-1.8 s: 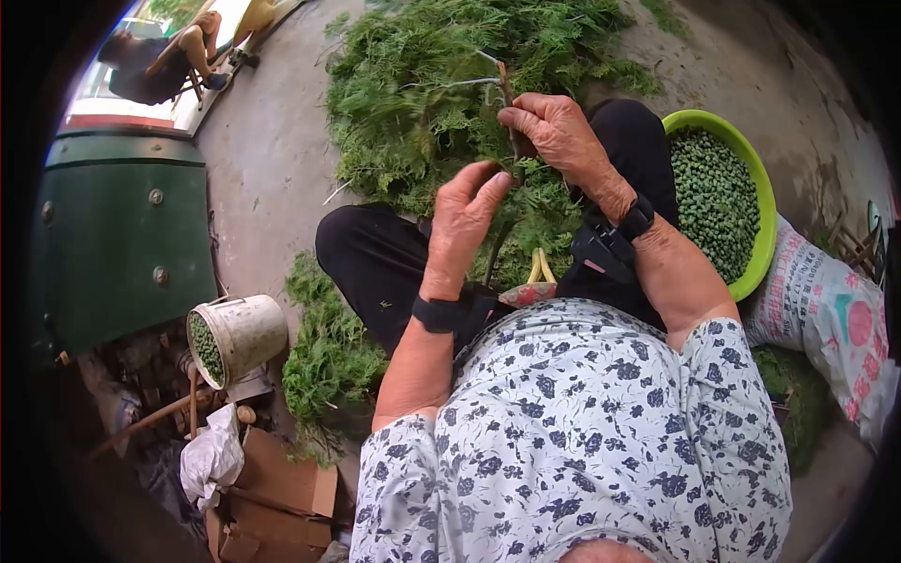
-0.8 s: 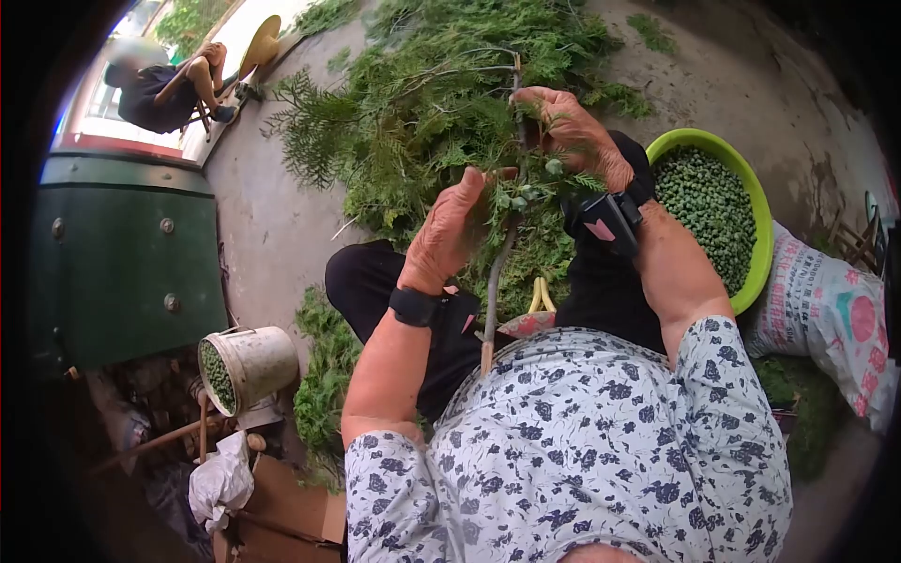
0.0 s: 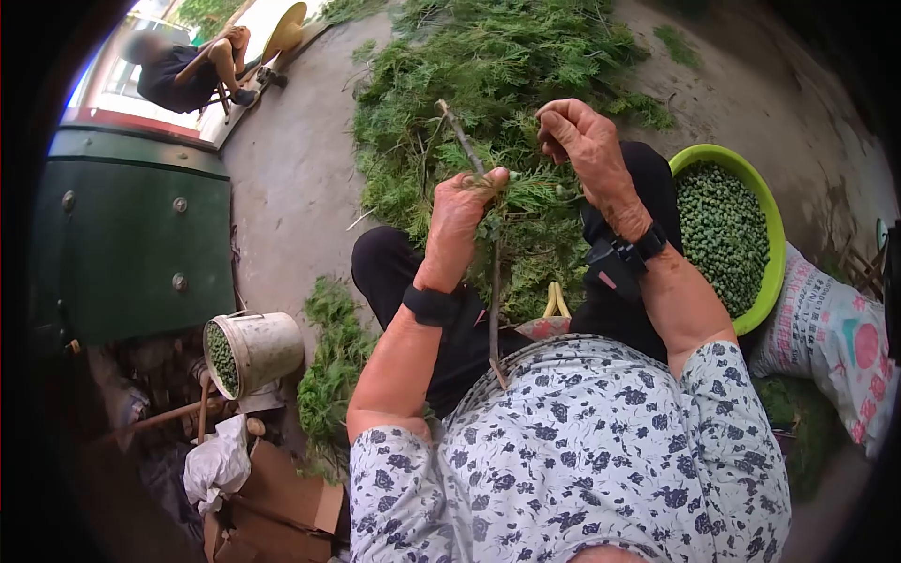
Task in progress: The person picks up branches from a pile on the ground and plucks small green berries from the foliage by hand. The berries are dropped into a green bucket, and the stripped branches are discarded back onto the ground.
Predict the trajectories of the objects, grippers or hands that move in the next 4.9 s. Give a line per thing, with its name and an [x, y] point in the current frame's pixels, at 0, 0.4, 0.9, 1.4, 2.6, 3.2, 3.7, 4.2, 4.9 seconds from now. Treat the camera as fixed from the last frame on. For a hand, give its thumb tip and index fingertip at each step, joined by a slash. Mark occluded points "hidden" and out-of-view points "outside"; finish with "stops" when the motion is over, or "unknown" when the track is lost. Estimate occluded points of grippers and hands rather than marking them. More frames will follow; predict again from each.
forked cypress branch with sparse foliage: [490, 204] [477, 206] [474, 207] [465, 213] [435, 220] [431, 165] [475, 142] [487, 141] [458, 173]
left hand: [502, 172]/[492, 192] [495, 189]/[496, 189] [484, 193]/[485, 183] [463, 186]/[465, 191] [430, 178]/[432, 186] [398, 121]/[408, 131] [421, 150]/[437, 147] [478, 189]/[472, 180] [464, 192]/[476, 181]
right hand: [545, 115]/[536, 118] [499, 190]/[500, 179] [530, 163]/[518, 160] [534, 160]/[516, 162] [696, 134]/[691, 124] [646, 181]/[641, 159] [530, 225]/[527, 219] [536, 224]/[529, 222] [528, 247]/[518, 248]

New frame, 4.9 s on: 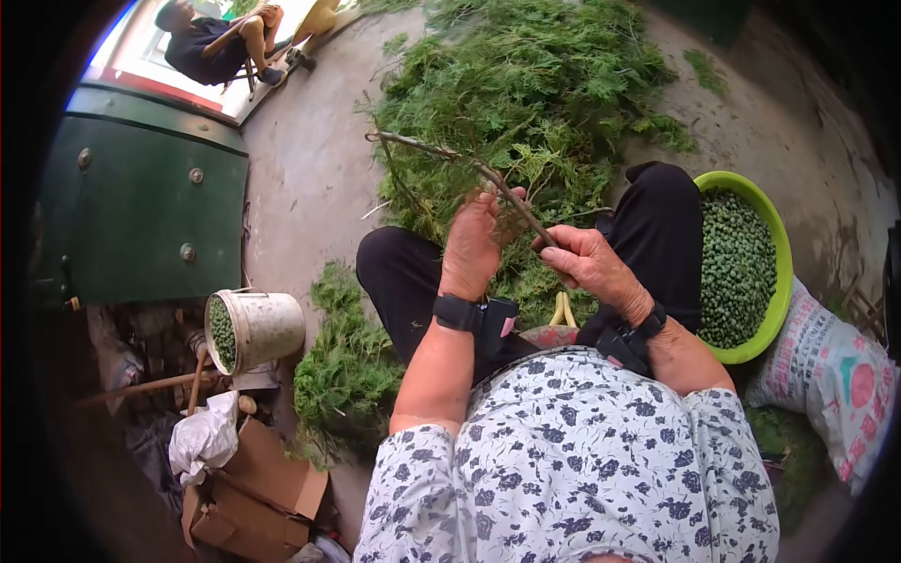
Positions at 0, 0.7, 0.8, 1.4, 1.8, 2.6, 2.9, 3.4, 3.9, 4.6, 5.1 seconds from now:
forked cypress branch with sparse foliage: [486, 173] [508, 167] [511, 164] [555, 221] [558, 208] [569, 141] [557, 135] [546, 137] [474, 208] [252, 196] [204, 413]
left hand: [489, 192]/[501, 183] [512, 205]/[513, 191] [511, 207]/[514, 196] [551, 245]/[550, 231] [545, 239]/[551, 228] [520, 214]/[529, 213] [463, 196]/[462, 193] [397, 203]/[407, 200] [448, 185]/[455, 189] [282, 205]/[275, 212] [227, 418]/[222, 421]
right hand: [547, 252]/[537, 253] [548, 242]/[544, 242] [549, 240]/[544, 242] [551, 225]/[552, 237] [554, 220]/[557, 232] [598, 194]/[575, 203] [601, 201]/[576, 215] [588, 210]/[568, 219] [537, 249]/[531, 227] [540, 235]/[532, 223] [535, 238]/[528, 229]

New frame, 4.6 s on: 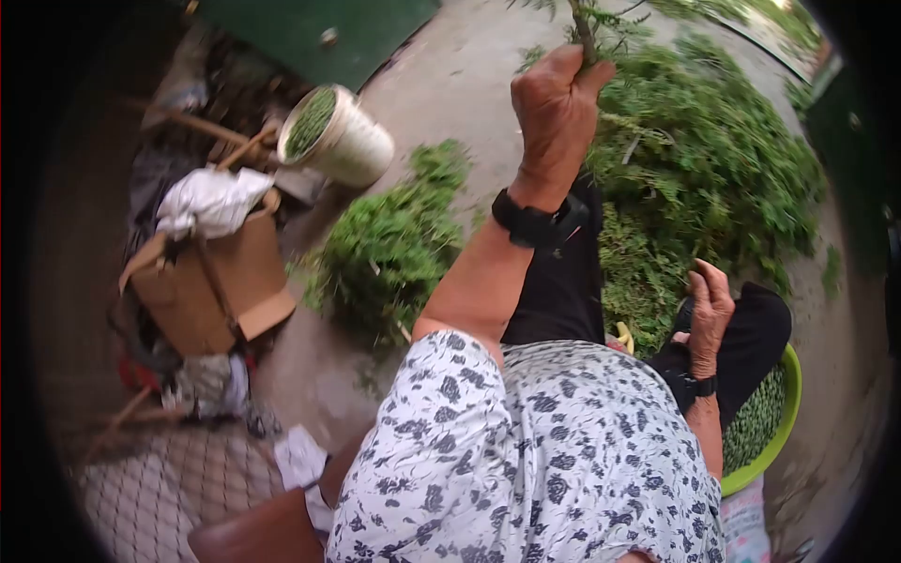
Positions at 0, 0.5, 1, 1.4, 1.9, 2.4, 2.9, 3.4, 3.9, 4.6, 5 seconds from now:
forked cypress branch with sparse foliage: [584, 35] [266, 166] [376, 250] hidden hidden hidden hidden hidden hidden hidden hidden
handful of green berries: hidden hidden hidden [527, 186] [700, 289] [784, 379] hidden hidden hidden hidden hidden
left hand: [602, 70]/[587, 66] [287, 189]/[278, 189] [392, 269]/[386, 270] [500, 141]/[540, 155] [717, 231]/[727, 263] [661, 228]/[664, 243] [624, 221]/[625, 222] [627, 218]/[629, 219] [653, 139]/[658, 144] [668, 91]/[671, 98] [679, 87]/[681, 94]
right hand: [696, 276]/[698, 263] [681, 273]/[680, 262] [678, 273]/[675, 264] [679, 259]/[668, 255] [727, 268]/[698, 262] [806, 388]/[798, 366] [817, 381]/[816, 372] [805, 329]/[803, 321] [788, 304]/[785, 297] [652, 269]/[648, 271] [633, 266]/[632, 273]

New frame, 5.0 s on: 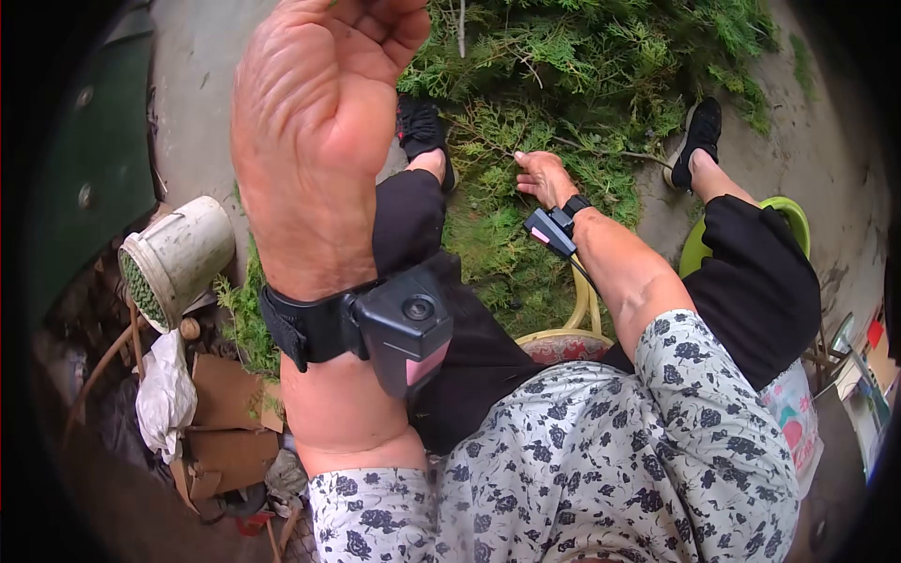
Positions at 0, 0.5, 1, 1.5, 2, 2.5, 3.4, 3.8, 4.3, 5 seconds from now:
small yellowish cypress sprig: [496, 141] [551, 61] [510, 73] [440, 103] [442, 103] [499, 85] [463, 73] [411, 38] [239, 80] [341, 137]
long leafy cypress branch: [584, 148] [584, 148] [584, 148] [584, 148] [584, 148] [584, 148] [595, 159] [579, 161] [570, 173] [760, 95]
left hand: outside outside/[445, 5] [597, 58]/[582, 35] [445, 33]/outside [401, 82]/[455, 1] [516, 123]/[558, 39] [533, 165]/[541, 32] [395, 106]/outside [303, 91]/[287, 36] [370, 159]/[380, 169]
right hand: [515, 154]/[519, 159] [599, 79]/[591, 82] [586, 71]/[566, 68] [539, 193]/[532, 179] [614, 164]/[616, 164] [582, 207]/[589, 196] [597, 164]/[597, 153] [572, 173]/[578, 161] [571, 167]/[569, 163] [709, 126]/[711, 99]

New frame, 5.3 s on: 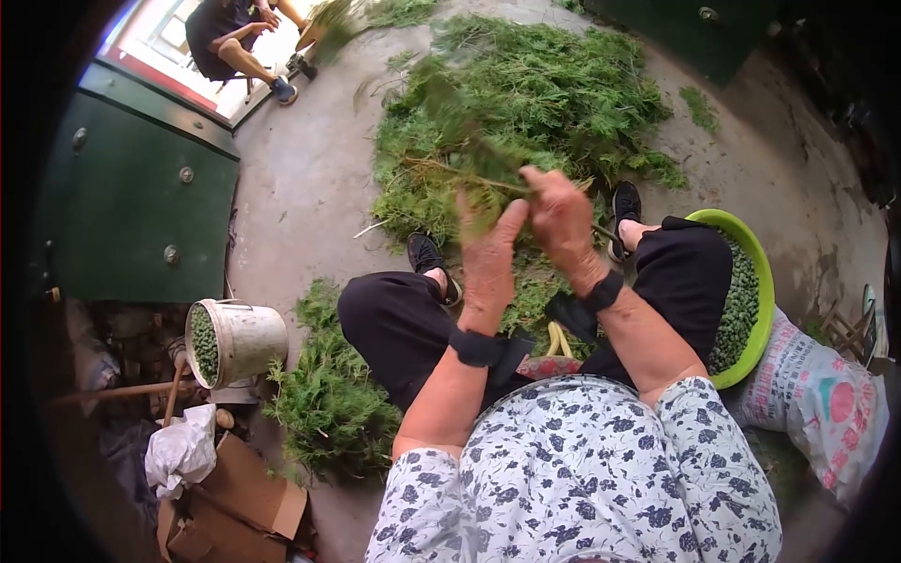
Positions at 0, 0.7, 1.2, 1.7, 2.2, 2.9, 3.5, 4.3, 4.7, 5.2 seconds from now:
small yellowish cypress sprig: [472, 204] [369, 251] [418, 263] [418, 260] hidden hidden hidden hidden hidden hidden
long leafy cypress branch: [493, 155] [403, 222] [452, 226] [454, 231] [432, 270] [431, 271] [423, 274] [437, 267] stops
left hand: [505, 200]/[501, 191] [403, 223]/[427, 216] [467, 243]/[474, 239] [470, 239]/[477, 238] [411, 241]/[435, 242] [406, 241]/[434, 248] [406, 246]/[429, 249] [413, 241]/[438, 243] [411, 241]/[438, 244] [413, 241]/[429, 245]
right hand: [532, 193]/[526, 165] [548, 223]/[540, 217] [514, 207]/[507, 184] [495, 260]/[492, 252] [535, 219]/[528, 230] [494, 275]/[496, 280] [512, 289]/[516, 296] [498, 245]/[483, 243] [498, 264]/[478, 249] [492, 266]/[487, 248]

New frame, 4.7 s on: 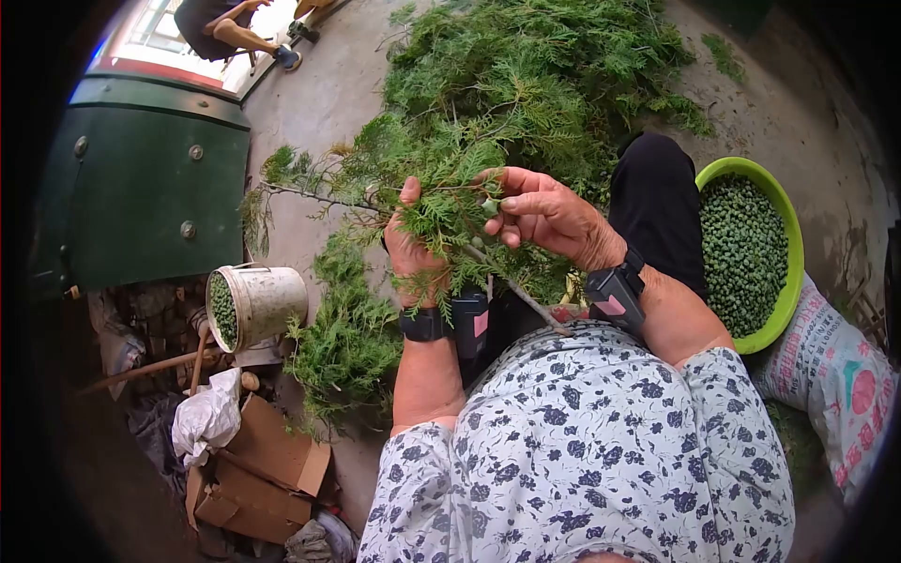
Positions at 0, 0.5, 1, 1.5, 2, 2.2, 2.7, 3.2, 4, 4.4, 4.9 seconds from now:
left hand: [407, 181]/[438, 183] [410, 181]/[430, 186] [412, 182]/[435, 188] [397, 183]/[422, 189] [418, 201]/[428, 180] [400, 184]/[437, 186] [408, 183]/[437, 184] [409, 182]/[436, 186] [411, 189]/[425, 194] [401, 187]/[431, 196] [399, 186]/[438, 183]
right hand: [503, 201]/[481, 186] [498, 204]/[494, 186] [501, 208]/[513, 197] [521, 190]/[514, 185] [490, 237]/[484, 231] [493, 209]/[485, 203] [495, 213]/[483, 189] [503, 210]/[488, 183] [529, 213]/[529, 228] [501, 204]/[497, 213] [486, 231]/[474, 208]

